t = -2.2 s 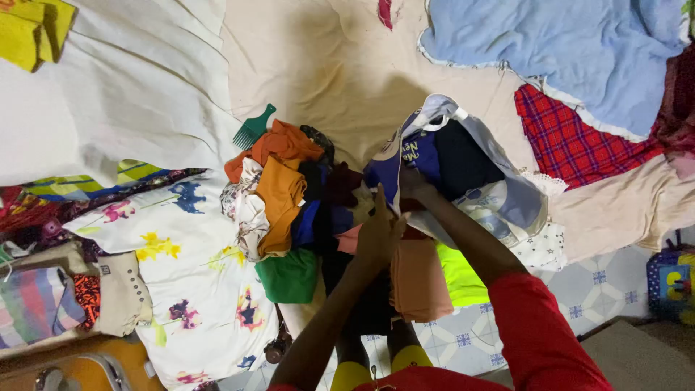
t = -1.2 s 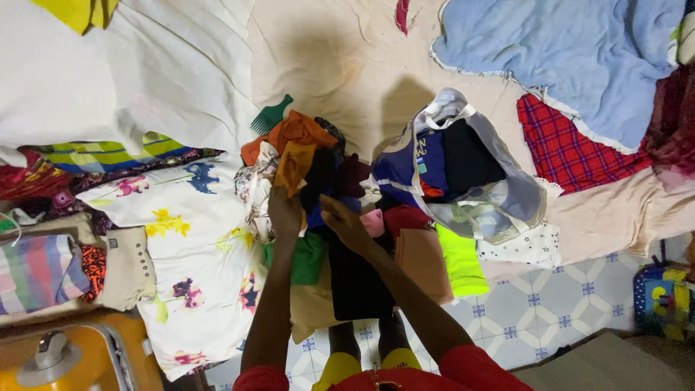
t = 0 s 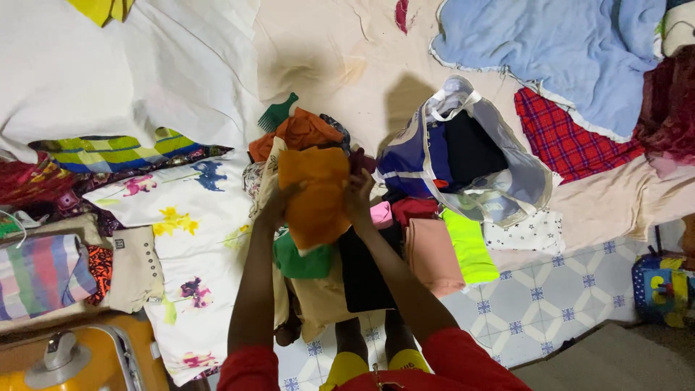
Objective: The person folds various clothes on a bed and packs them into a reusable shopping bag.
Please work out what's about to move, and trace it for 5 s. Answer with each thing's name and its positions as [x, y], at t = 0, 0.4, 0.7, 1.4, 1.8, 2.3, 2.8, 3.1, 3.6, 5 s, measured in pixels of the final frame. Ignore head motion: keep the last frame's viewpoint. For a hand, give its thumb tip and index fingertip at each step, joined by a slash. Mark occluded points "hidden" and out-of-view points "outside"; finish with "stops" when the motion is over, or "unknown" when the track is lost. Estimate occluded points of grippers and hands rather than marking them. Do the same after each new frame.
mustard folded garment: [315, 195] [270, 241] [226, 269] [219, 265] stops
orange printed T-shirt: [301, 130] [301, 130] [301, 130] [301, 132] [308, 127] [330, 118] [366, 177] [355, 226] [370, 243] [342, 228]
left hand: [299, 186]/[307, 180] [251, 230]/[257, 223] [217, 250]/[213, 246] [287, 193]/[280, 183] [292, 143]/[275, 124] [311, 137]/[302, 123] [327, 175]/[318, 156] [330, 200]/[328, 196] [331, 218]/[328, 215] [320, 213]/[340, 197]
right hand: [344, 187]/[358, 170] [300, 213]/[296, 209] [337, 160]/[338, 155] [331, 141]/[333, 135] [335, 162]/[333, 152] [360, 144]/[361, 132] [420, 147]/[418, 130] [385, 215]/[376, 206] [399, 223]/[397, 207] [353, 215]/[371, 184]

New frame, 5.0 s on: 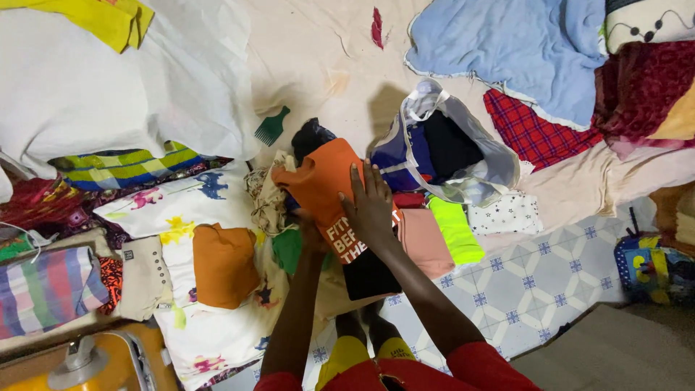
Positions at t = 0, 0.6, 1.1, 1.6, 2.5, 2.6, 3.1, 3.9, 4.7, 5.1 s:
orange printed T-shirt: [331, 195] [347, 206] [361, 203] [382, 214] [435, 183] [425, 180] [396, 168] [401, 160] [424, 158] [424, 158]
blue and white shopping bag: [443, 147] [443, 147] [443, 147] [443, 147] [437, 149] [438, 151] [447, 147] [440, 155] [457, 149] [457, 149]
left hand: [312, 199]/[328, 184] [318, 203]/[334, 193] [351, 194]/[344, 177] [376, 200]/[375, 195] [402, 177]/[374, 159] [401, 178]/[374, 158] [405, 178]/[376, 158] [406, 198]/[391, 182] [323, 171]/[298, 160] [336, 196]/[321, 175]
right hand: [341, 195]/[354, 166] [361, 186]/[374, 166] [387, 192]/[375, 185] [396, 209]/[388, 200] [439, 167]/[434, 172] [428, 165]/[423, 171] [394, 153]/[394, 148] [379, 185]/[379, 163] [415, 140]/[418, 131] [325, 146]/[327, 137]

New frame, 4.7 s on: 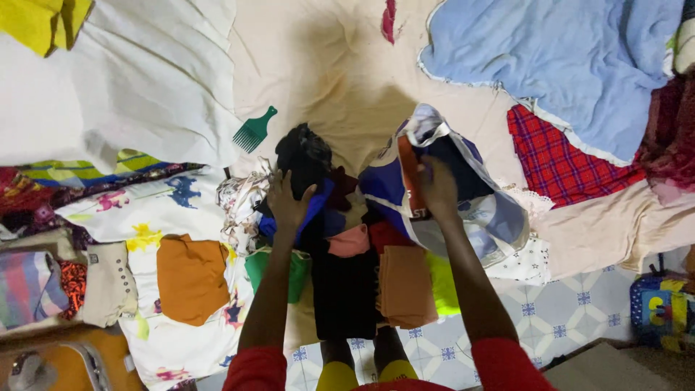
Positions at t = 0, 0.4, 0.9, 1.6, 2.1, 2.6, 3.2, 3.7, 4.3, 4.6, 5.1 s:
dark patterned garment: [305, 147] [307, 144] [324, 139] [359, 143] [316, 212] [353, 167] [373, 185] [365, 200] [393, 158] [400, 169] [400, 172]
left hand: [313, 187]/[287, 171] [325, 215]/[312, 190] [323, 216]/[311, 192] [329, 219]/[304, 189] [319, 230]/[315, 198] [316, 179]/[337, 144] [324, 193]/[329, 178] [310, 179]/[310, 170] [283, 160]/[293, 158] [242, 155]/[252, 142] [256, 159]/[267, 152]
right hand: [422, 167]/[428, 156] [315, 164]/[320, 153] [327, 149]/[332, 140] [354, 156]/[359, 145] [310, 268]/[305, 250] [403, 198]/[412, 192] [428, 212]/[423, 193] [446, 210]/[441, 206] [553, 191]/[539, 184] [628, 197]/[620, 193] [621, 196]/[610, 181]

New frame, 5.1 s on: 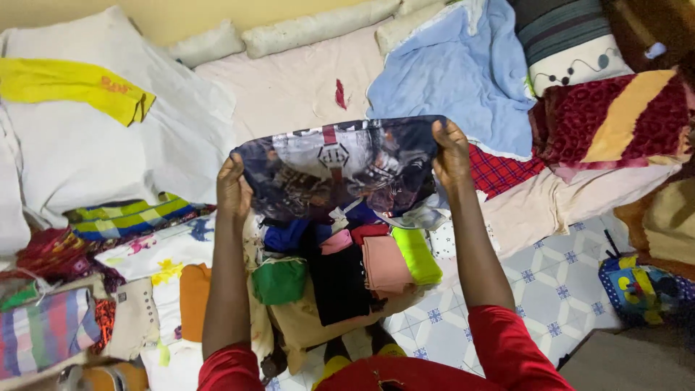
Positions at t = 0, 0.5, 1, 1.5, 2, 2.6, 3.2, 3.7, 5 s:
dark patterned garment: [337, 167] [261, 168] [213, 182] [249, 217] [262, 239] [272, 213] [274, 215] [275, 217] [284, 224]
left hand: [238, 156]/[245, 154] [151, 181]/[161, 182] [112, 211]/[120, 208] [175, 270]/[180, 269] [215, 284]/[214, 283] [290, 231]/[288, 221] [296, 232]/[291, 217] [270, 252]/[263, 246] [250, 258]/[256, 255]
right hand: [437, 125]/[433, 123] [348, 111]/[344, 115] [293, 98]/[290, 104] [331, 185]/[329, 189] [336, 222]/[337, 227] [307, 227]/[304, 223] [306, 224]/[306, 223] [304, 206]/[304, 207] [320, 227]/[318, 228]

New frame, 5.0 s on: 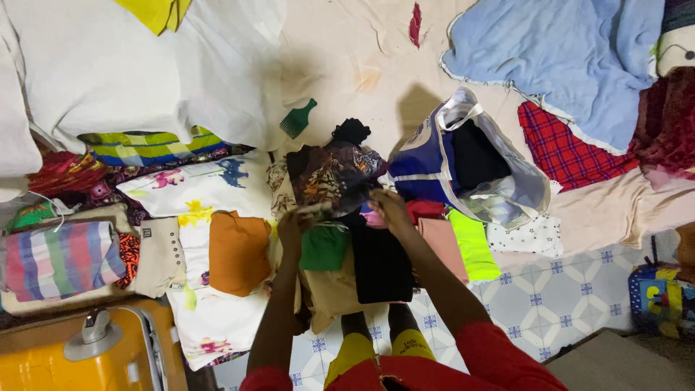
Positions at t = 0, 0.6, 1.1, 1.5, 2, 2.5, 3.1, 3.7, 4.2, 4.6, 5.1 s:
dark patterned garment: [337, 180] [336, 183] [344, 193] [332, 182] [334, 178] [369, 193] [485, 192] [450, 169] [446, 161] stops
small black folded garment: [298, 168] [298, 168] [298, 168] [298, 168] [298, 168] [298, 168] [298, 168] [298, 168] [298, 168] [298, 168] [343, 154]
blue and white shopping bag: [467, 163] [467, 163] [467, 163] [467, 163] [467, 163] [467, 163] [485, 163] [478, 170] [490, 169] [488, 163] [488, 163]
left hand: [296, 210]/[301, 208] [313, 202]/[307, 210] [305, 224]/[311, 222] [287, 190]/[297, 191] [307, 184]/[288, 170] [358, 188]/[372, 161] [442, 149]/[453, 159] [446, 157]/[454, 156] [432, 145]/[450, 145] [365, 156]/[369, 156] [335, 178]/[307, 168]
right hand: [375, 193]/[372, 193] [359, 188]/[362, 193] [373, 202]/[385, 194] [359, 165]/[366, 160] [354, 182]/[358, 172] [372, 196]/[387, 160] [494, 172]/[485, 174] [446, 165]/[456, 158] [442, 171]/[453, 154] [429, 170]/[441, 149] [438, 165]/[435, 158]

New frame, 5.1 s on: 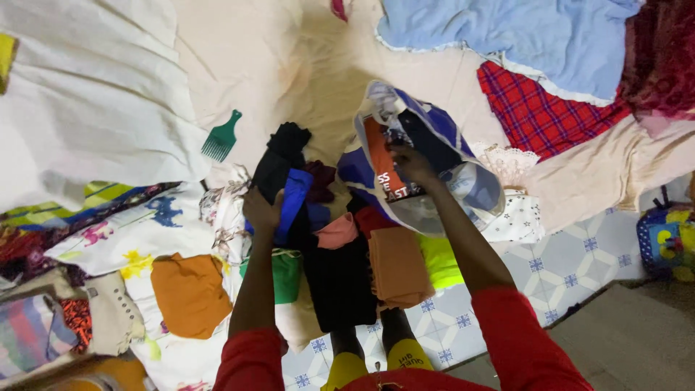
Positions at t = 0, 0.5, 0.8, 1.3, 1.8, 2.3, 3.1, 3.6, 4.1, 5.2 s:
dark patterned garment: [399, 147] [406, 159] stops
small black folded garment: [270, 176] [271, 170] [286, 187] [336, 188] [374, 217] [374, 233] [430, 189] [431, 158] [433, 160] [468, 160]
blue and white shopping bag: [424, 161] [424, 161] [424, 161] [424, 161] [424, 161] [424, 161] [415, 162] [416, 176] stops
left hand: [283, 190]/[252, 185] [257, 193]/[254, 179] [274, 193]/[271, 182] [312, 234]/[318, 215] [350, 267]/[352, 241] [352, 224]/[370, 213] [418, 174]/[414, 163] [430, 139]/[402, 132] [457, 176]/[449, 150] [483, 168]/[466, 148]
right hand: [391, 156]/[388, 147] [375, 191]/[362, 188] [330, 201]/[321, 200] [355, 190]/[336, 180] [360, 200]/[355, 186] [371, 218]/[388, 203] [458, 180]/[473, 155] [493, 145]/[500, 149] [502, 144]/[510, 149] [470, 236]/[472, 212]

